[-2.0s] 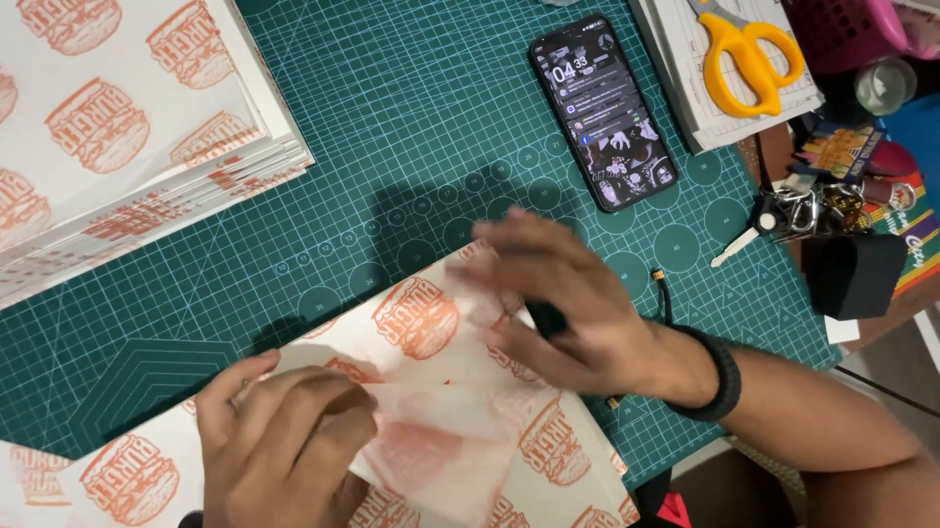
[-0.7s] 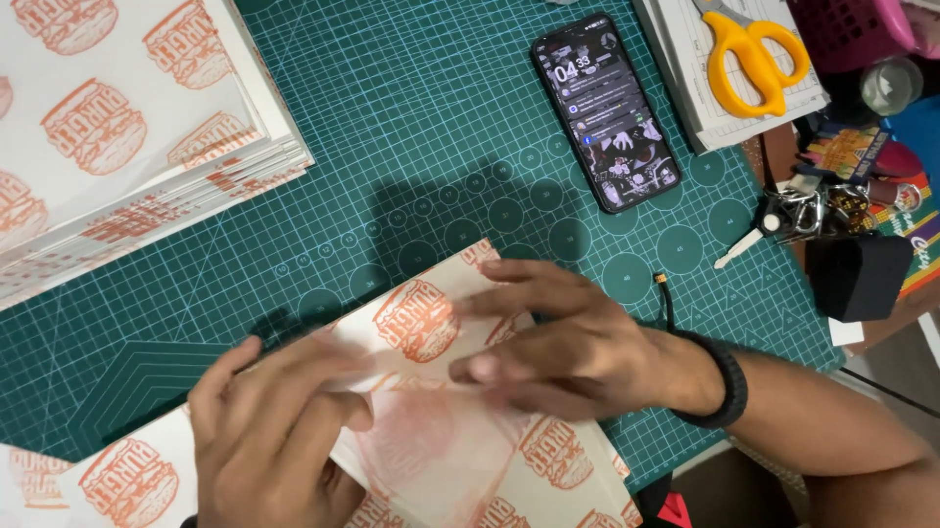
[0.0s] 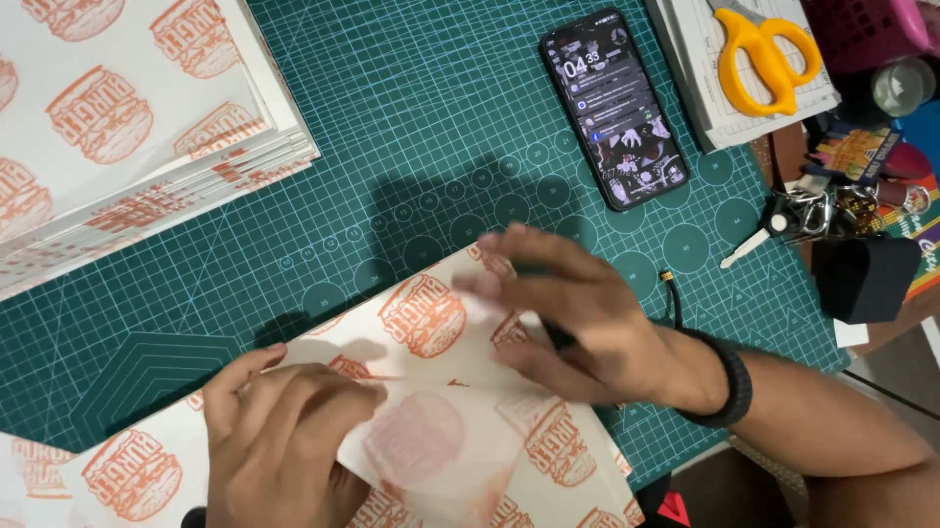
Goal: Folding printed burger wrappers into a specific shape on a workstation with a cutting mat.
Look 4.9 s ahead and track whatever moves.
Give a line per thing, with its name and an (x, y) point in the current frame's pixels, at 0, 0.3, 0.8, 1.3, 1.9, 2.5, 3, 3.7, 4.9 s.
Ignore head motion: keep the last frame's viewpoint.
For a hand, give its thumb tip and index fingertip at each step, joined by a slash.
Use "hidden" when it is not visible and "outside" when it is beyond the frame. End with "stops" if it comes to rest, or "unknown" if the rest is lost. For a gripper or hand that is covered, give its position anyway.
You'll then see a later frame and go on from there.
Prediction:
batch of burger-print wrapper sheets: (379, 433) (380, 435) (377, 434) (371, 447) (359, 455) (381, 505) (497, 393) outside (421, 99)
left hand: (371, 406)/(376, 399) (363, 417)/(382, 414) (357, 401)/(375, 417) (373, 402)/(377, 405) (368, 392)/(371, 407) (318, 500)/(356, 488) unknown
right hand: (498, 351)/(482, 285) (476, 360)/(472, 329) (475, 329)/(471, 262) (486, 357)/(472, 343) (524, 314)/(504, 260) (513, 443)/(445, 423) (632, 349)/(589, 267) outside (567, 267)/(574, 210)

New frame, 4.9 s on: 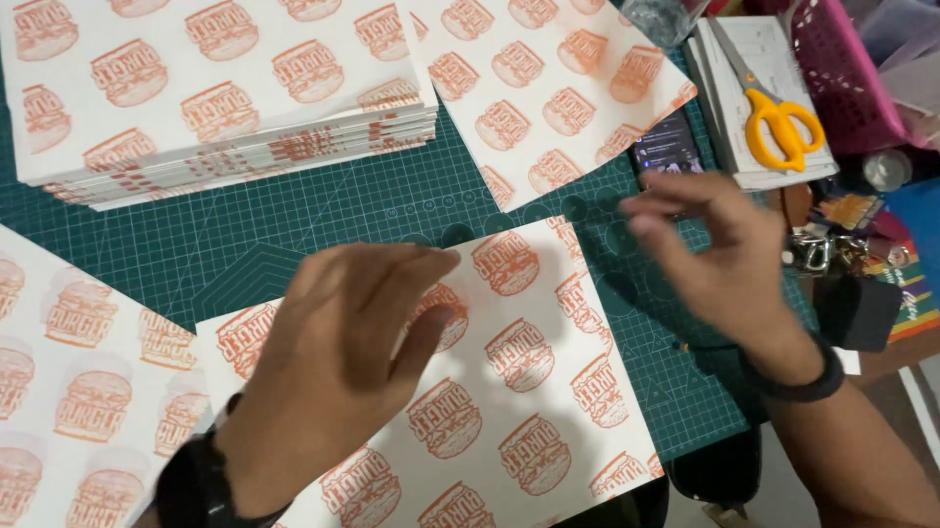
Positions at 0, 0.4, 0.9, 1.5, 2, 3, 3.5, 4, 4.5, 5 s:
batch of burger-print wrapper sheets: (441, 403) (441, 403) (438, 407) (440, 401) (434, 401) (436, 400) (443, 404) (422, 378) (435, 411) (434, 394)
left hand: (443, 311)/(450, 266) (443, 281)/(450, 242) (430, 276)/(432, 298) (420, 298)/(432, 306) (426, 284)/(459, 272) (414, 283)/(447, 304) (420, 320)/(448, 304) (404, 279)/(435, 265) (442, 299)/(445, 258) (428, 282)/(447, 302)
right hand: (633, 225)/(648, 179) (548, 261)/(559, 229) (586, 268)/(606, 240) (553, 278)/(579, 208) (570, 259)/(595, 190) (559, 265)/(576, 201) (576, 276)/(599, 225) unknown

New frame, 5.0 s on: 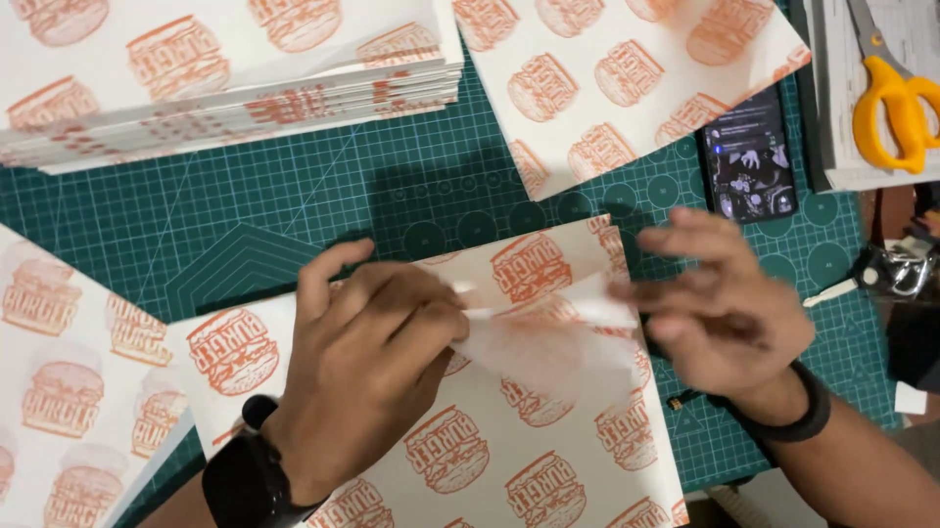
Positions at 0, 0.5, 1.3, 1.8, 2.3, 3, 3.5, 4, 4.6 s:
batch of burger-print wrapper sheets: (433, 418) (448, 412) (449, 411) (450, 413) (451, 410) (454, 417) (457, 416) (445, 412) (442, 406)
left hand: (433, 304)/(454, 335) (452, 307)/(474, 328) (434, 309)/(456, 336) (436, 308)/(463, 346) (440, 313)/(468, 338) (428, 323)/(467, 342) (443, 318)/(467, 344) (437, 319)/(465, 337) (428, 310)/(469, 333)
right hand: (631, 310)/(675, 274) (593, 276)/(626, 223) (635, 330)/(650, 297) (617, 300)/(644, 249) (607, 285)/(644, 224) (615, 328)/(616, 296) (638, 311)/(655, 252) (583, 299)/(613, 239) (595, 308)/(623, 273)

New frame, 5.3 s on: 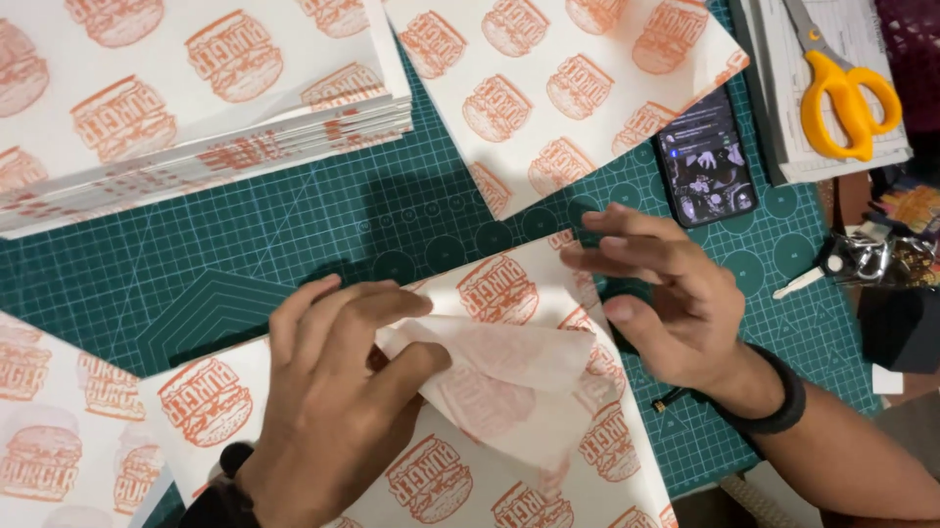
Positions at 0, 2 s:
batch of burger-print wrapper sheets: (419, 437) outside
left hand: (393, 343)/(434, 365) outside
right hand: (615, 308)/(612, 249) outside

